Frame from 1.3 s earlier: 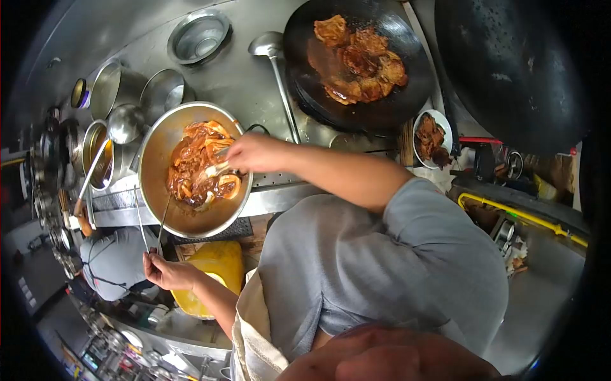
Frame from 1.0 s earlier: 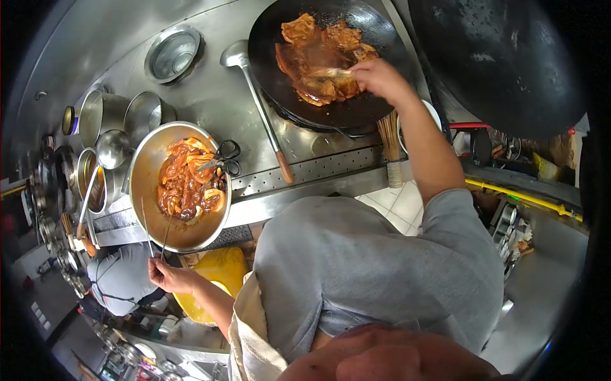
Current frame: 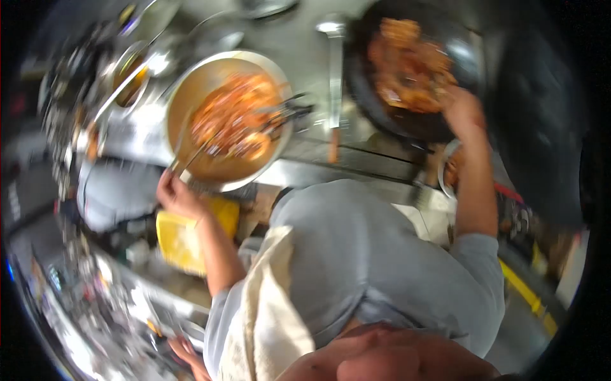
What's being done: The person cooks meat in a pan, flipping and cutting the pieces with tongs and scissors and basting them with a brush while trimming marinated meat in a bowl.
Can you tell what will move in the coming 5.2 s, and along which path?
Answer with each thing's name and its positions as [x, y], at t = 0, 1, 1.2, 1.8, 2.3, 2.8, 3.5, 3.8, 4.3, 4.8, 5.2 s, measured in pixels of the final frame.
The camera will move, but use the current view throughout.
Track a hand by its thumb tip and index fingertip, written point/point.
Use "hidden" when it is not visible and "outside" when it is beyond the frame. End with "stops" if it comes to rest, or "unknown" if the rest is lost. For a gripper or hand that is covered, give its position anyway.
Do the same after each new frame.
wooden basting brush: [439, 91] [348, 92] [458, 99] [461, 100] [210, 140] [235, 148] [461, 84] [460, 93] [463, 90] [425, 60] [350, 85]
metal tongs: [186, 157] [171, 159] [180, 150] [180, 157] [166, 163] [166, 168] [181, 146] [190, 138] [192, 135] [184, 146] [172, 153]
left hand: [172, 175]/[168, 174] [156, 186]/[154, 182] [163, 179]/[161, 175] [168, 178]/[164, 176] [163, 184]/[160, 186] [163, 193]/[160, 194] [162, 175]/[160, 172] [170, 169]/[168, 165] [173, 162]/[171, 159] [171, 169]/[167, 169] [164, 184]/[160, 184]
right hand: [441, 96]/[441, 97] [371, 101]/[365, 99] [465, 102]/[465, 102] [467, 108]/[466, 100] [221, 144]/[223, 141] [242, 142]/[241, 140] [464, 93]/[465, 86] [460, 93]/[463, 98] [473, 99]/[470, 99] [438, 68]/[435, 60] [225, 148]/[227, 146]

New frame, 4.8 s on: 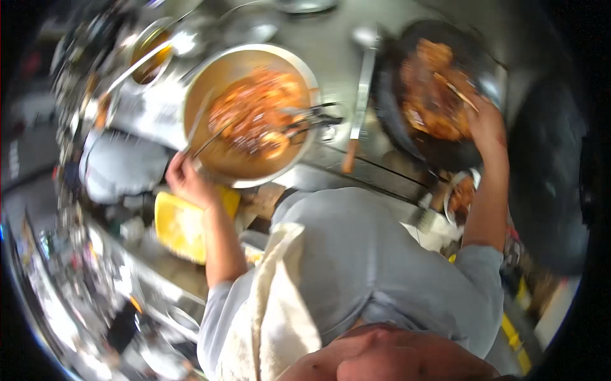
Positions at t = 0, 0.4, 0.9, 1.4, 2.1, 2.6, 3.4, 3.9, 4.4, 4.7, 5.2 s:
wooden basting brush: [456, 91] [383, 104] [279, 133] [472, 90] hidden hidden [412, 66] [457, 63] [462, 71] [421, 60] [260, 147]
metal tongs: [201, 135] [187, 142] [185, 147] [202, 133] [191, 140] [187, 138] [190, 148] [205, 130] [203, 133] [198, 142] [202, 151]
left hand: [185, 157]/[181, 156] [176, 172]/[172, 171] [163, 178]/[160, 175] [176, 165]/[173, 161] [171, 166]/[166, 162] [175, 168]/[171, 168] [167, 173]/[165, 171] [177, 163]/[173, 158] [180, 161]/[175, 157] [194, 165]/[189, 163] [209, 168]/[202, 166]
right hand: [468, 102]/[465, 94] [244, 143]/[246, 141] [297, 133]/[290, 131] [470, 105]/[470, 106] [482, 99]/[482, 99] [253, 139]/[256, 136] [426, 82]/[419, 76] [458, 69]/[458, 68] [467, 80]/[465, 76] [437, 83]/[433, 69] [271, 164]/[275, 160]

